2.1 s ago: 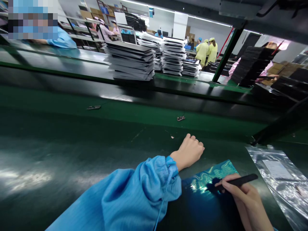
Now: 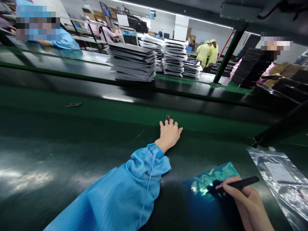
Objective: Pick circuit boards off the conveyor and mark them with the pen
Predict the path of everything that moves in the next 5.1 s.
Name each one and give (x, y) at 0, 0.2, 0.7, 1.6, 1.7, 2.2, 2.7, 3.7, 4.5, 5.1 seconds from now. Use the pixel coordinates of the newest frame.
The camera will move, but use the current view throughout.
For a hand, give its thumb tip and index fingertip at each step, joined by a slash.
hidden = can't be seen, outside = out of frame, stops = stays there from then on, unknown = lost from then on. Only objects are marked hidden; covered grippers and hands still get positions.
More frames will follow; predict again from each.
small dark circuit board: (168, 118) (167, 118) (110, 110) stops
left hand: (181, 128)/(176, 126) (181, 128)/(175, 126) (186, 132)/(183, 129) (192, 138)/(188, 129) (193, 139)/(188, 130) (204, 153)/(200, 139) (209, 163)/(206, 145) (203, 157)/(206, 146) (206, 159)/(206, 146) (206, 161)/(206, 145)

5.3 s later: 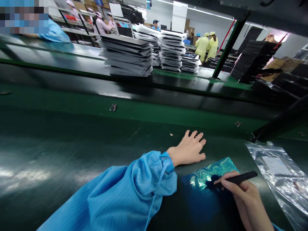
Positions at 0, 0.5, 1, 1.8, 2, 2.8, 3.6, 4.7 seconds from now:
black pen-like tool: (236, 179) (236, 179) (236, 179) (242, 187) (245, 190) (246, 193) (239, 192) (243, 191)
left hand: (204, 155)/(205, 141) (204, 155)/(205, 141) (204, 155)/(205, 142) (234, 174)/(228, 175) (238, 179)/(231, 184) (232, 181)/(226, 182) (232, 184)/(223, 180) (237, 184)/(223, 189)
right hand: (222, 178)/(218, 182) (222, 178)/(219, 183) (222, 179)/(219, 183) (228, 187)/(227, 195) (229, 192)/(228, 199) (231, 194)/(231, 204) (228, 195)/(234, 207) (229, 196)/(228, 201)

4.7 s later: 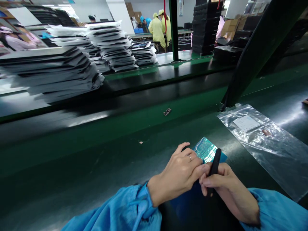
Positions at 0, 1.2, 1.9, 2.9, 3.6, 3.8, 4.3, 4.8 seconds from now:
black pen-like tool: (214, 168) (214, 163) (213, 161) (208, 163) (200, 175) (204, 166) (208, 156) (202, 168)
left hand: (207, 165)/(202, 172) (194, 148)/(194, 156) (196, 147)/(194, 155) (180, 150)/(185, 154) (149, 185)/(156, 192) (155, 184)/(164, 183) (160, 190)/(171, 183) (162, 192)/(172, 183)
right hand: (202, 181)/(203, 185) (200, 169)/(201, 171) (202, 164)/(202, 162) (199, 163)/(200, 163) (183, 181)/(184, 176) (189, 171)/(193, 166) (197, 158)/(200, 157) (192, 171)/(194, 165)

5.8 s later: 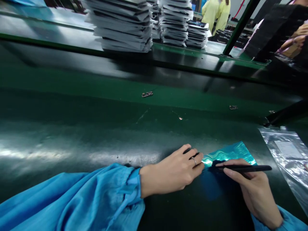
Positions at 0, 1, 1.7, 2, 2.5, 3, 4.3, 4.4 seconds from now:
black pen-like tool: (242, 168) (241, 168) (235, 174) (234, 174) (235, 174) (235, 173) (236, 169) (236, 169)
left hand: (193, 171)/(202, 165) (195, 171)/(202, 166) (196, 175)/(202, 172) (196, 174)/(202, 172) (194, 175)/(201, 172) (195, 176)/(200, 172) (187, 134)/(192, 130) (188, 131)/(193, 126)
right hand: (223, 169)/(222, 164) (225, 169)/(223, 165) (215, 173)/(213, 172) (214, 174)/(214, 171) (214, 175)/(213, 172) (214, 173)/(213, 171) (221, 168)/(217, 173) (222, 167)/(218, 172)

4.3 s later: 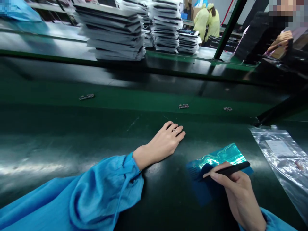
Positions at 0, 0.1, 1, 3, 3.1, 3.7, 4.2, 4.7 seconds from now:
black pen-like tool: (226, 171) (226, 171) (223, 171) hidden (221, 170) (231, 172) (217, 188) (212, 188)
small dark circuit board with wire: (228, 109) (228, 109) (228, 109) (203, 106) (202, 114) (189, 218) (177, 203) (176, 202)
left hand: (179, 138)/(184, 133) (181, 135)/(186, 130) (178, 111)/(177, 111) (193, 110)/(191, 107) (193, 110)/(191, 109) (178, 197)/(188, 197) (165, 230)/(182, 209) (164, 229)/(182, 209)

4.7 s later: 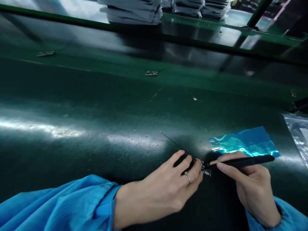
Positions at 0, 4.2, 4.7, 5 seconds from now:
small dark circuit board with wire: (203, 168) (172, 65) stops
left hand: (190, 186)/(204, 175) (207, 92)/(209, 92) (238, 95)/(244, 90) (232, 94)/(234, 90)

